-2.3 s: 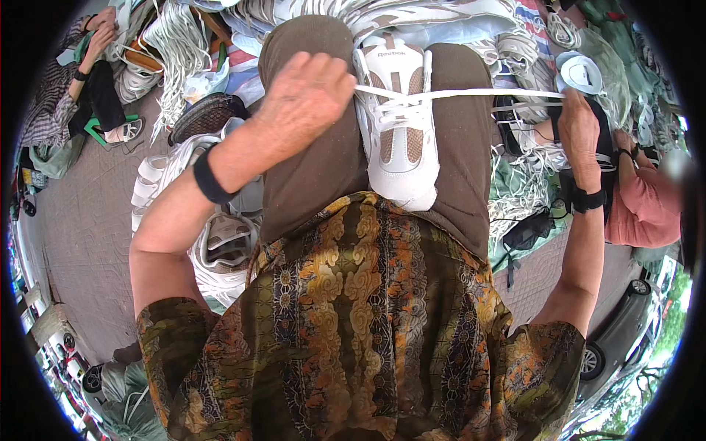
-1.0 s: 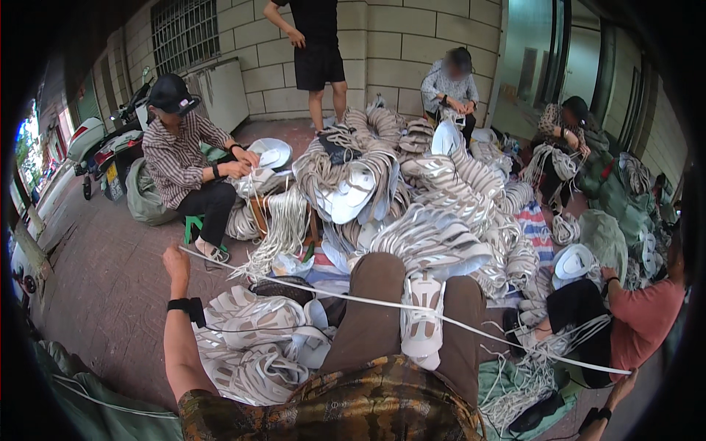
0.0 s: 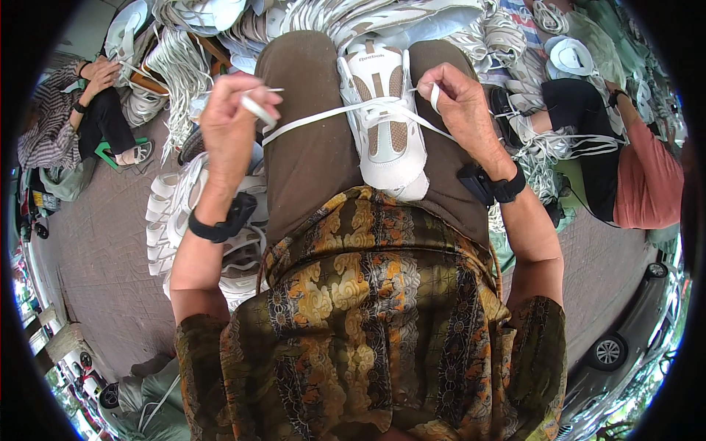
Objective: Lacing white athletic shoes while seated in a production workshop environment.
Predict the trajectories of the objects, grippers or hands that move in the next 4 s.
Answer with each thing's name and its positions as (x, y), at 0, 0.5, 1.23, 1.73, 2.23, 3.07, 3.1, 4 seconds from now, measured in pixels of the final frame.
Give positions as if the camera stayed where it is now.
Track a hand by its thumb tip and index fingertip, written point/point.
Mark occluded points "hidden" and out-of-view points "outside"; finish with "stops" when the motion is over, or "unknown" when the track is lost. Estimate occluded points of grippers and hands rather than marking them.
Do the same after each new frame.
left hand: (260, 90)/(261, 84) (338, 93)/(345, 91) (338, 109)/(349, 103) (343, 112)/(349, 110) (339, 101)/(348, 99) (350, 107)/(362, 87) (349, 107)/(358, 89) (357, 106)/(359, 106)
right hand: (423, 87)/(422, 86) (421, 86)/(422, 84) (419, 89)/(423, 93) (425, 90)/(424, 94) (422, 90)/(422, 93) (426, 99)/(410, 90) (428, 101)/(410, 92) (415, 101)/(409, 98)

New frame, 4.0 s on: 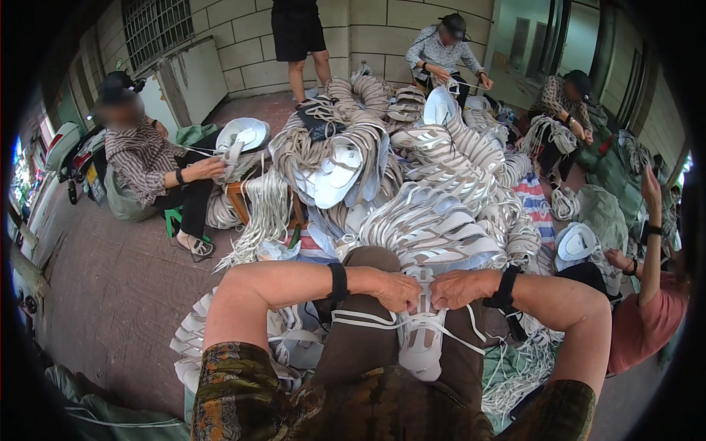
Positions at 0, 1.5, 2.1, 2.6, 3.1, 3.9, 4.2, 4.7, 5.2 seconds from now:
flat white shoelace: (421, 321) (420, 316) stops
left hand: (404, 310)/(404, 309) (447, 149)/(455, 167) (396, 299)/(394, 296) (364, 288)/(362, 292) (298, 274)/(297, 278) (274, 266)/(274, 268) (276, 268)/(275, 270) (247, 257)/(245, 256) (386, 316)/(387, 311)
right hand: (443, 311)/(439, 309) (444, 328)/(438, 316) (495, 275)/(490, 273) (491, 284)/(486, 288) (470, 290)/(466, 300) (445, 295)/(441, 291) (445, 298)/(439, 302) (439, 295)/(439, 302) (428, 295)/(421, 290)

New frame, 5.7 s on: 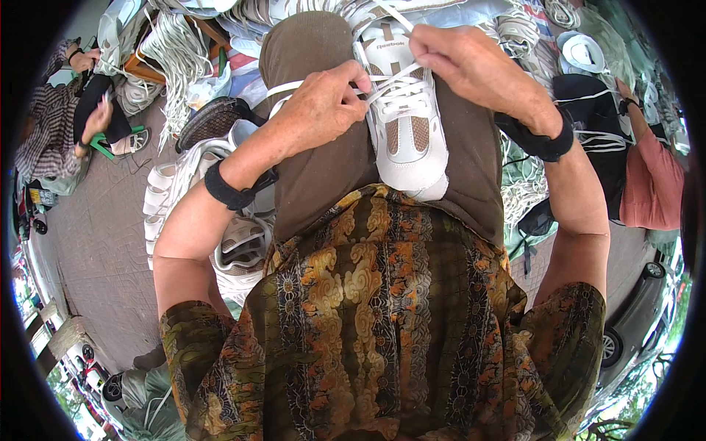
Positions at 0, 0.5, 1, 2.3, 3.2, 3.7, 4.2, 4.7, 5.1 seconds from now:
left hand: (358, 103)/(363, 96) (354, 97)/(361, 90) (371, 89)/(381, 69) (255, 94)/(255, 91) (121, 166)/(126, 159) (140, 119)/(144, 114) (309, 58)/(318, 47) (355, 80)/(355, 79) (349, 85)/(357, 88)
right hand: (421, 56)/(427, 52) (642, 72)/(632, 58) (631, 55)/(633, 65) (564, 81)/(560, 74) (653, 197)/(654, 187) (450, 59)/(448, 62) (443, 72)/(441, 70) (438, 70)/(445, 76) (439, 69)/(445, 75)

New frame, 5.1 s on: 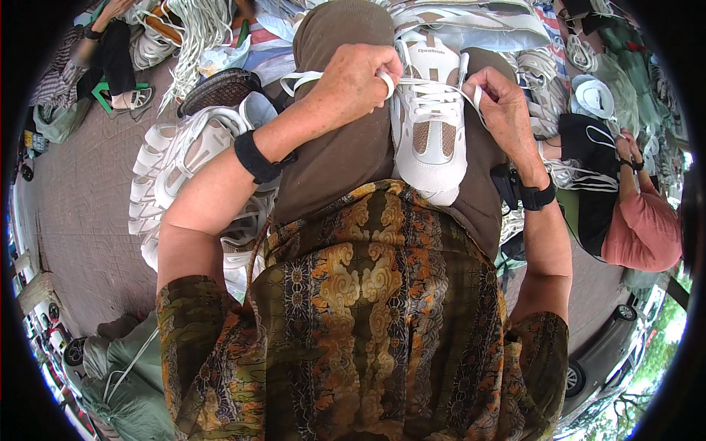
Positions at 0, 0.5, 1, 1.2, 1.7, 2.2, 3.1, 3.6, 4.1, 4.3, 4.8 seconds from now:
flat white shoelace: (431, 95) (434, 97) (438, 97) (438, 102) (433, 97) (424, 102) (424, 99) (475, 241) (438, 86) stops
left hand: (383, 78)/(390, 83) (391, 74)/(396, 74) (400, 75)/(405, 75) (401, 83)/(407, 74) (389, 67)/(411, 54) (386, 74)/(388, 72) (408, 78)/(399, 73) (461, 369)/(472, 359) (399, 5)/(398, 3) (375, 67)/(376, 56) (350, 60)/(344, 66)
right hand: (467, 84)/(471, 91) (469, 89)/(472, 92) (470, 89)/(474, 93) (482, 94)/(473, 86) (458, 83)/(453, 76) (450, 79)/(447, 76) (440, 66)/(437, 70) (146, 74)/(176, 82) (503, 121)/(495, 94) (464, 77)/(462, 56) (544, 91)/(531, 80)

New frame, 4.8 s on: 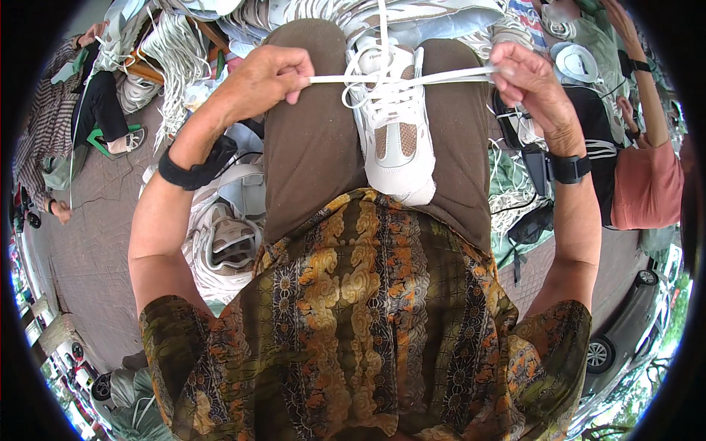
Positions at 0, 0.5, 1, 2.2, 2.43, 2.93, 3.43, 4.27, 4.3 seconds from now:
left hand: (306, 80)/(302, 87) (180, 114)/(180, 118) (246, 80)/(247, 63) (355, 104)/(338, 104) (352, 94)/(345, 88) (354, 75)/(357, 68) (364, 91)/(376, 77) (362, 87)/(367, 77) (361, 84)/(366, 74)
right hand: (505, 67)/(490, 59) (429, 74)/(415, 73) (413, 65)/(395, 52) (559, 45)/(553, 40) (610, 56)/(607, 58) (571, 32)/(570, 33) (450, 75)/(439, 58) (433, 76)/(432, 69) (433, 77)/(432, 70)

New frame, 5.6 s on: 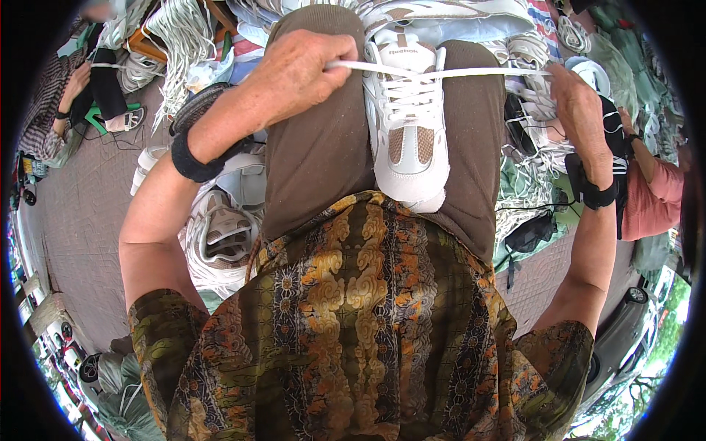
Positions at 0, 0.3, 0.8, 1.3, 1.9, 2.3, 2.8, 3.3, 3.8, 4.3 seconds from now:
flat white shoelace: (410, 86) (412, 86) (399, 94) (412, 87) (409, 97) (412, 95) (417, 102) (420, 101) (412, 98) (406, 105)
left hand: (340, 71)/(343, 63) (288, 63)/(283, 65) outside (277, 46)/(284, 54) (409, 54)/(409, 55) (393, 44)/(395, 35) (402, 44)/(399, 41) (403, 39)/(402, 35) (379, 50)/(385, 43) (383, 69)/(383, 67)
right hand: (557, 80)/(551, 70) (581, 90)/(577, 76) outside (609, 84)/(597, 100) (417, 55)/(414, 63) (439, 60)/(436, 61) (448, 73)/(437, 67) (445, 77)/(430, 74) (441, 73)/(444, 69) (438, 84)/(418, 72)

